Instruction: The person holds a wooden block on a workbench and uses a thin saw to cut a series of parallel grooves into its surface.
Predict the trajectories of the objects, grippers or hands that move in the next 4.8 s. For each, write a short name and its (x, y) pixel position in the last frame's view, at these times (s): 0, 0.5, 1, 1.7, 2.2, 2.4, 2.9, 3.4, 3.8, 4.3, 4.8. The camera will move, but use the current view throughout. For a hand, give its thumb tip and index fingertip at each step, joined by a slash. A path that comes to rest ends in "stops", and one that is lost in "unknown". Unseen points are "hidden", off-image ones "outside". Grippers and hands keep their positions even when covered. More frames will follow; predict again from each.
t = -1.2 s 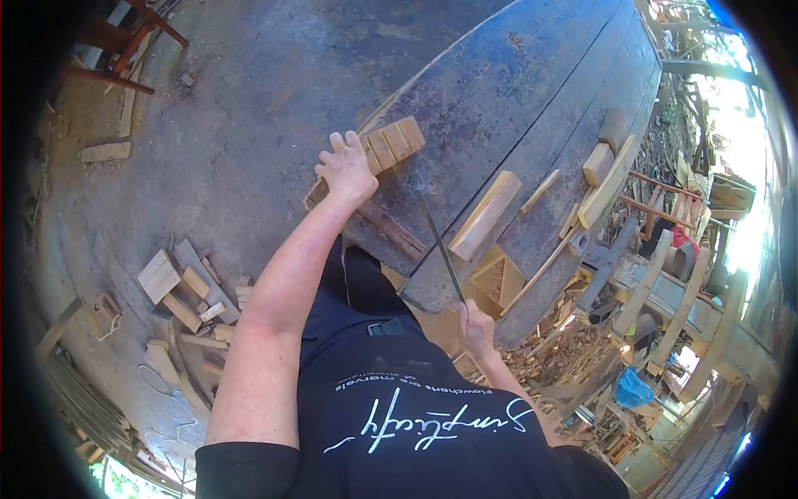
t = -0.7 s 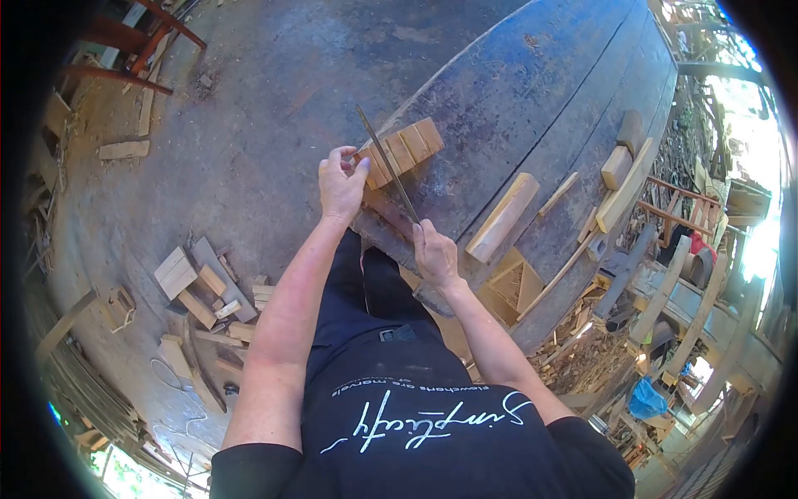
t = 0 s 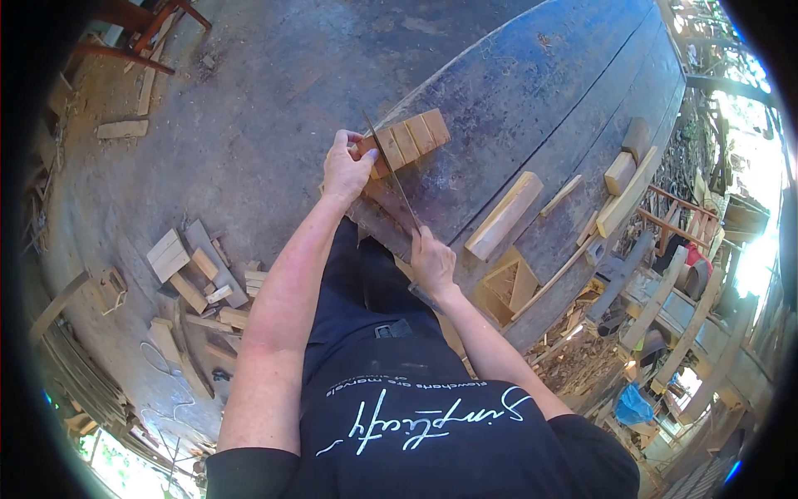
thin hand saw: (397, 182) (380, 147) (374, 136) (388, 165) (376, 139) (396, 181) (395, 176) (383, 152) (386, 154) (376, 134) (381, 143)
right hand: (411, 222)/(415, 226) (402, 202)/(408, 206) (395, 191)/(402, 194) (409, 215)/(415, 219) (397, 192)/(404, 197) (410, 226)/(416, 229) (412, 227)/(417, 231) (401, 204)/(408, 208) (403, 205)/(409, 210) (398, 186)/(405, 194) (401, 190)/(407, 196)

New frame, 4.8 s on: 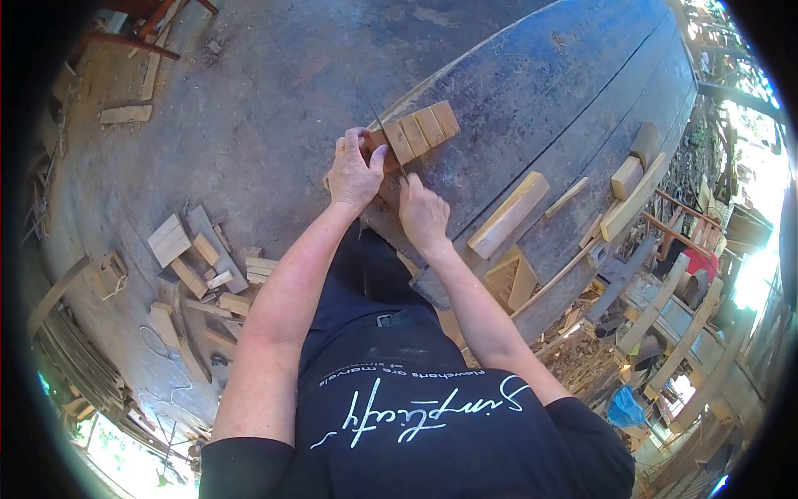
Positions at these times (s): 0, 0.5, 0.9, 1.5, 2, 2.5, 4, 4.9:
thin hand saw: (388, 137) (451, 206) (416, 161) (402, 133) (406, 137) (465, 196) (420, 130) (421, 135)
left hand: (382, 148)/(366, 135) (385, 152)/(369, 137) (398, 148)/(381, 131) (400, 150)/(383, 131) (398, 148)/(382, 130) (400, 140)/(385, 126) (394, 116)/(383, 117) (393, 116)/(383, 120)
right hand: (406, 186)/(412, 192) (464, 259)/(467, 262) (439, 207)/(446, 212) (421, 178)/(429, 182) (425, 180)/(431, 186) (481, 254)/(486, 259) (435, 162)/(444, 168) (435, 163)/(446, 169)

